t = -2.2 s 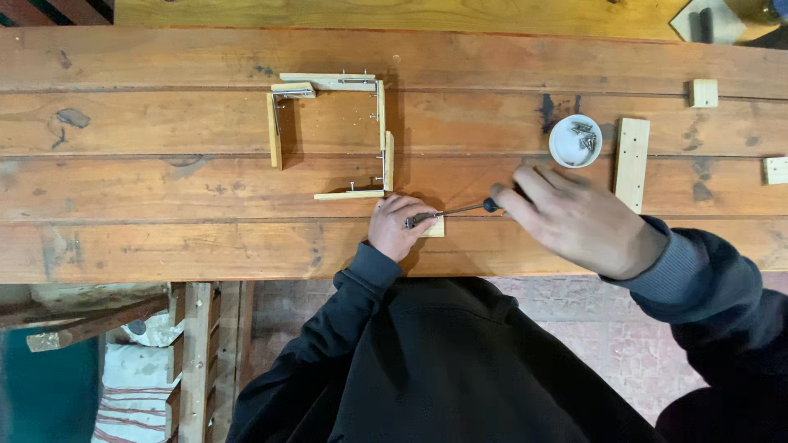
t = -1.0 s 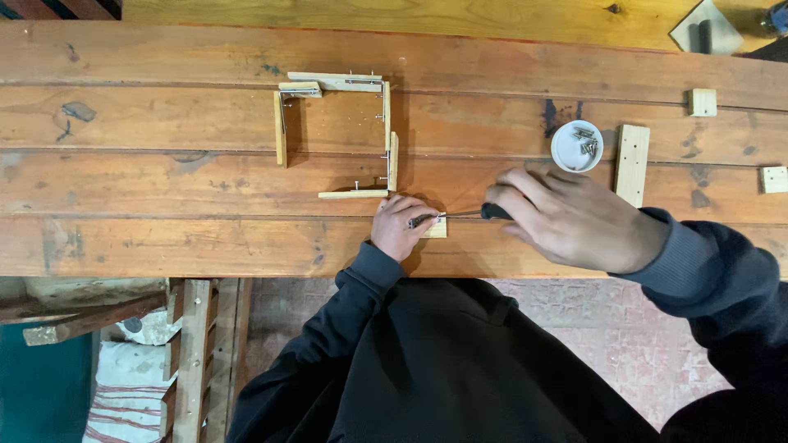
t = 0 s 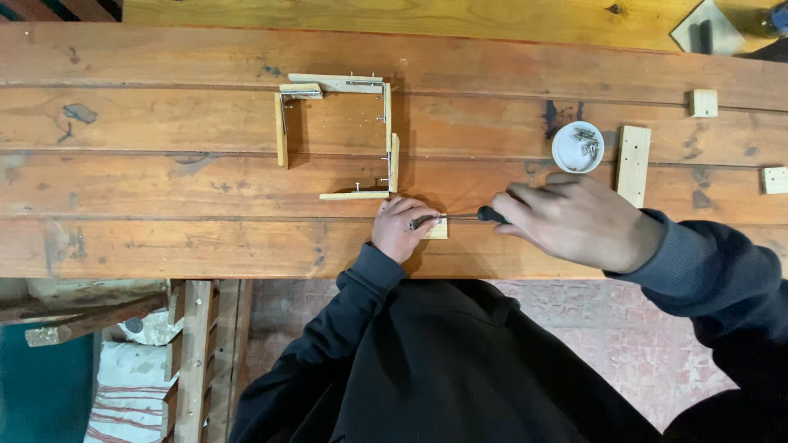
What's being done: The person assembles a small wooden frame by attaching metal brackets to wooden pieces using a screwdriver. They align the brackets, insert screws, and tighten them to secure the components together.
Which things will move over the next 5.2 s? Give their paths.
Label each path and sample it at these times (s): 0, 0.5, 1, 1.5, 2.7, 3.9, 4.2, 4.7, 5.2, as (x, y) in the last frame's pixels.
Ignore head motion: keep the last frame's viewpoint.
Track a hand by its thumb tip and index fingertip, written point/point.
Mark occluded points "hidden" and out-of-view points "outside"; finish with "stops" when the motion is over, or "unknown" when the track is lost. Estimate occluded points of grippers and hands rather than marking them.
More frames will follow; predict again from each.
right hand: (496, 226)/(513, 207) (498, 215)/(500, 202) (520, 210)/(491, 195) (482, 217)/(494, 196) (487, 219)/(503, 200) (508, 208)/(499, 194) (496, 225)/(519, 213) (503, 206)/(495, 201) (493, 207)/(499, 200)

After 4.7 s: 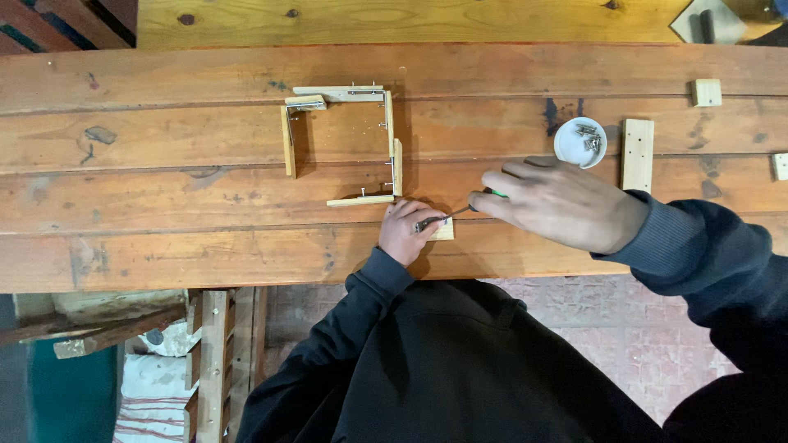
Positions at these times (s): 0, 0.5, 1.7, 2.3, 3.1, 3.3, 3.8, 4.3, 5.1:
screwdriver with black and green handle: (472, 207) (473, 204) (482, 206) (480, 206) (494, 200) (524, 167) (495, 177) stops
small wooden block with metal bracket: (438, 229) (437, 228) (438, 229) (438, 229) (440, 229) (439, 228) (434, 228) (440, 223) (461, 206)
left hand: (442, 224)/(442, 216) (441, 223)/(444, 216) (442, 225)/(442, 218) (442, 222)/(443, 216) (442, 225)/(443, 218) (443, 224)/(443, 213) (433, 244)/(428, 206) (438, 241)/(437, 211) (455, 237)/(455, 208)
right hand: (504, 204)/(496, 200) (494, 206)/(500, 199) (509, 208)/(509, 193) (492, 206)/(510, 189) (511, 205)/(528, 195) (549, 174)/(558, 153) (510, 202)/(523, 190) (489, 224)/(481, 217) (458, 228)/(455, 216)

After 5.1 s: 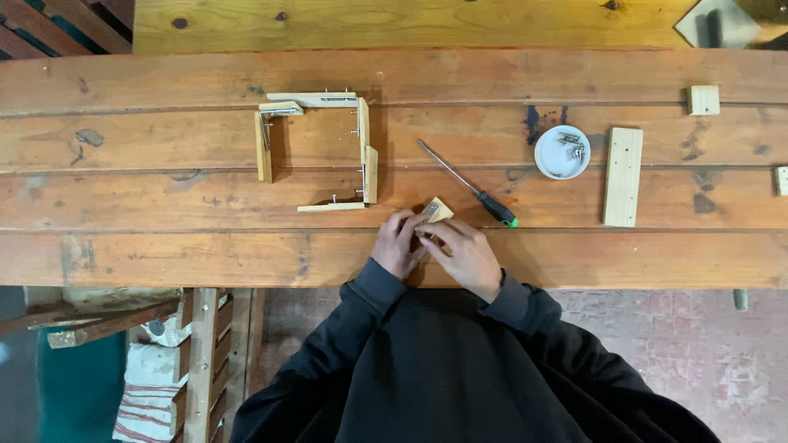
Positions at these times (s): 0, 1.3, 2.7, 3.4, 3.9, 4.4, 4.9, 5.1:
small wooden block with metal bracket: (433, 214) (390, 232) (385, 232) (385, 232) (387, 236) (395, 245) (411, 241) (411, 239)
long wooden plank with drilled holes: (623, 176) (623, 176) (598, 200) (455, 237) (439, 233) (439, 235) (457, 234) (458, 232)
left hand: (428, 245)/(426, 216) (386, 248)/(384, 220) (508, 226)/(508, 201) (373, 260)/(363, 252) (373, 251)/(365, 221) (397, 262)/(391, 230) (418, 255)/(411, 219) (421, 256)/(412, 216)
right hand: (420, 239)/(418, 227) (404, 246)/(394, 229) (573, 232)/(600, 208) (472, 254)/(468, 236) (464, 249)/(457, 225) (456, 249)/(451, 229) (449, 256)/(449, 239) (447, 247)/(451, 236)

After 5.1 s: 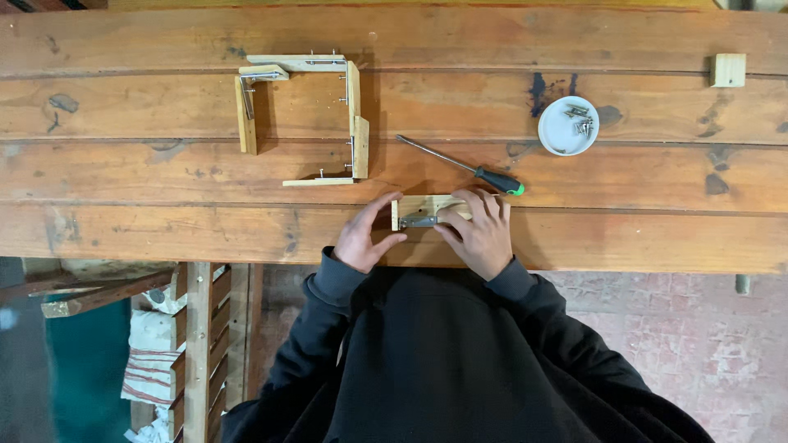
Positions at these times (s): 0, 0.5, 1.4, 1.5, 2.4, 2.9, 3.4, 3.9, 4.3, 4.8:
left hand: (408, 234)/(399, 192) (397, 230)/(396, 200) (400, 230)/(399, 199) (398, 229)/(399, 199) (397, 231)/(399, 200) (397, 231)/(399, 200) (400, 233)/(397, 197) (425, 247)/(421, 205) (518, 248)/(525, 226) (537, 190)/(543, 176)
right hand: (437, 225)/(441, 214) (437, 223)/(436, 214) (435, 225)/(437, 217) (434, 223)/(437, 216) (434, 224)/(437, 217) (434, 225)/(436, 218) (431, 232)/(437, 213) (464, 218)/(468, 202) (547, 194)/(550, 184) (564, 157)/(570, 147)

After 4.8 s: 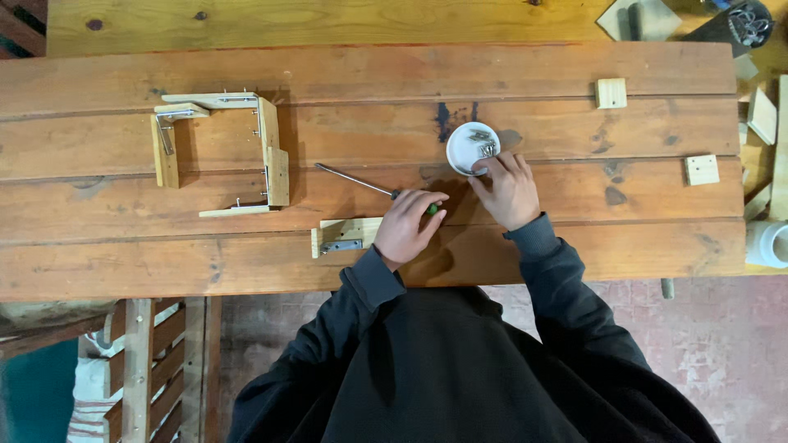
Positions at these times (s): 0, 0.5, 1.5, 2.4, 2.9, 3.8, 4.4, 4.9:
screwdriver with black and green handle: (379, 190) (379, 190) (379, 190) (379, 190) (379, 190) (379, 190) (392, 192) (382, 228)
small metal screw: hidden hidden hidden (388, 229) (350, 246) (355, 245) (352, 244) (360, 244)
left hand: (442, 211)/(445, 197) (447, 206)/(451, 194) (435, 209)/(438, 197) (402, 265)/(401, 254) (360, 264)/(356, 254) (361, 250)/(348, 241) stops
right hand: (473, 179)/(477, 170) (470, 178)/(474, 174) (471, 169)/(473, 164) (386, 234)/(380, 224) (353, 247)/(347, 241) (356, 246)/(351, 240) (423, 205)/(425, 185) (391, 225)/(399, 209)

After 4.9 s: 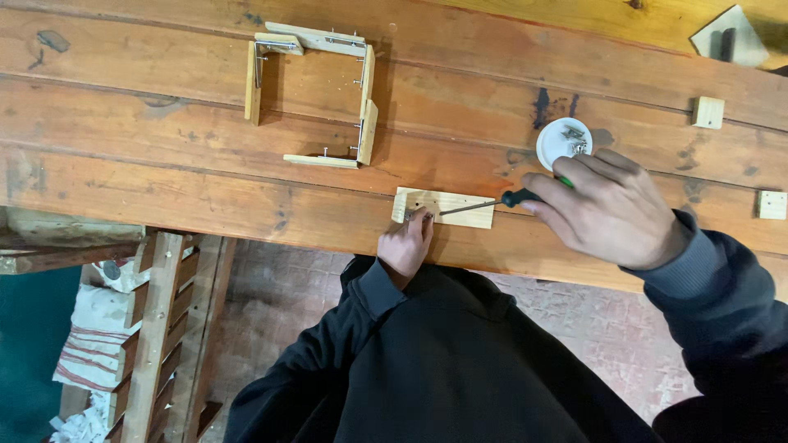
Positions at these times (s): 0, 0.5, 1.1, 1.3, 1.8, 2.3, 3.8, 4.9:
screwdriver with black and green handle: (500, 202) (487, 206) (483, 204) (481, 204) (472, 209) (466, 209) (468, 220) (441, 227)
right hand: (524, 200)/(536, 184) (504, 211)/(511, 191) (501, 211)/(505, 187) (501, 209)/(499, 185) (520, 189)/(488, 195) (508, 193)/(481, 196) (498, 217)/(490, 209) (454, 250)/(462, 255)

